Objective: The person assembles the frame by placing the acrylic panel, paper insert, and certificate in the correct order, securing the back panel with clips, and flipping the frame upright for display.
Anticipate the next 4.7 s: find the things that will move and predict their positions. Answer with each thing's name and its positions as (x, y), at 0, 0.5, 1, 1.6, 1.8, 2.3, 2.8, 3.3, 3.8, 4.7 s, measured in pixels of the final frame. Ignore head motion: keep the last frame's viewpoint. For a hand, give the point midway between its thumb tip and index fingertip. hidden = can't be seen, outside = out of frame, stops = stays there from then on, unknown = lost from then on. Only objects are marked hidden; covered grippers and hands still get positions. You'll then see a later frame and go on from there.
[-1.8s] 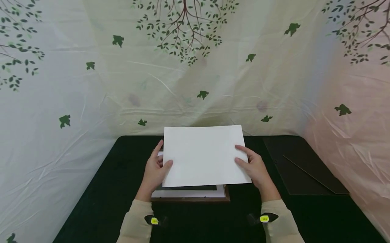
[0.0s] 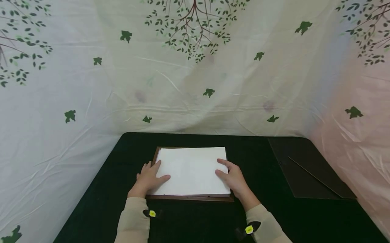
brown wooden picture frame: (190, 196) (190, 196) (190, 196) (190, 196) (189, 173) (193, 171) stops
right hand: (217, 165) (217, 166) (221, 166) (221, 169) (221, 170) (224, 169) (224, 168) (231, 163) (289, 167) (309, 164)

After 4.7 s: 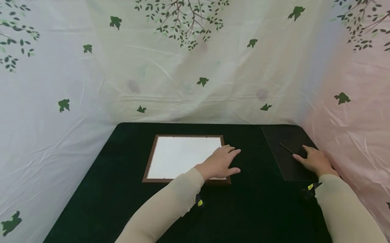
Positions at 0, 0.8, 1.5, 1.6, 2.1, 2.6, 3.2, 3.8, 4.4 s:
black back panel with stand: (297, 152) (297, 152) (269, 154) (265, 155) (247, 157) (238, 155) (221, 143) (215, 138) (212, 136)
left hand: (240, 161) (241, 163) (246, 165) (245, 165) (235, 159) (225, 156) (207, 144) (193, 138) (189, 137)
right hand: (299, 150) (299, 148) (272, 147) (268, 147) (254, 149) (247, 150) (239, 146) (244, 139) (237, 142)

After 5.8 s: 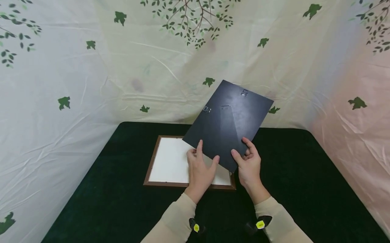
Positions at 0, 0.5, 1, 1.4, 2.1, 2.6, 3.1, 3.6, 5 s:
black back panel with stand: (228, 124) (226, 127) (225, 132) (223, 136) (222, 141) (221, 145) (219, 145) (204, 151) (197, 155)
left hand: (210, 148) (207, 146) (203, 143) (192, 140) (190, 143) (193, 142) (191, 147) unknown
right hand: (238, 144) (230, 148) (236, 145) (261, 137) (256, 141) (253, 141) (250, 142) (234, 149) (230, 151)

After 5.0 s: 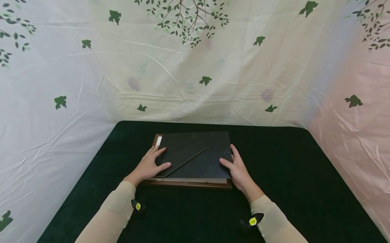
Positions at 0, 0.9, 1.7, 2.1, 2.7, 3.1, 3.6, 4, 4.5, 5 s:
black back panel with stand: (194, 155) (191, 155) (189, 159) stops
right hand: (227, 150) (223, 153) (221, 157) (221, 158) (221, 160) (221, 159) (219, 161) (219, 162) (219, 163) (223, 165)

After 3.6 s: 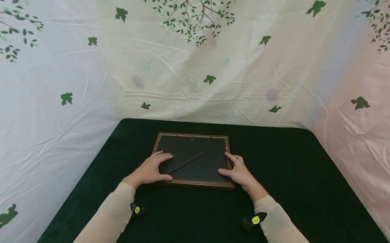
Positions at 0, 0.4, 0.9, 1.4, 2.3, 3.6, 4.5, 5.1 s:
right hand: (223, 160) (223, 161) (222, 162) (227, 164) (229, 173) (228, 166) stops

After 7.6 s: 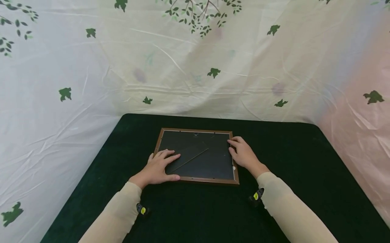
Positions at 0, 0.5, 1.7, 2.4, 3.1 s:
right hand: (229, 143) (226, 165) (227, 166) unknown

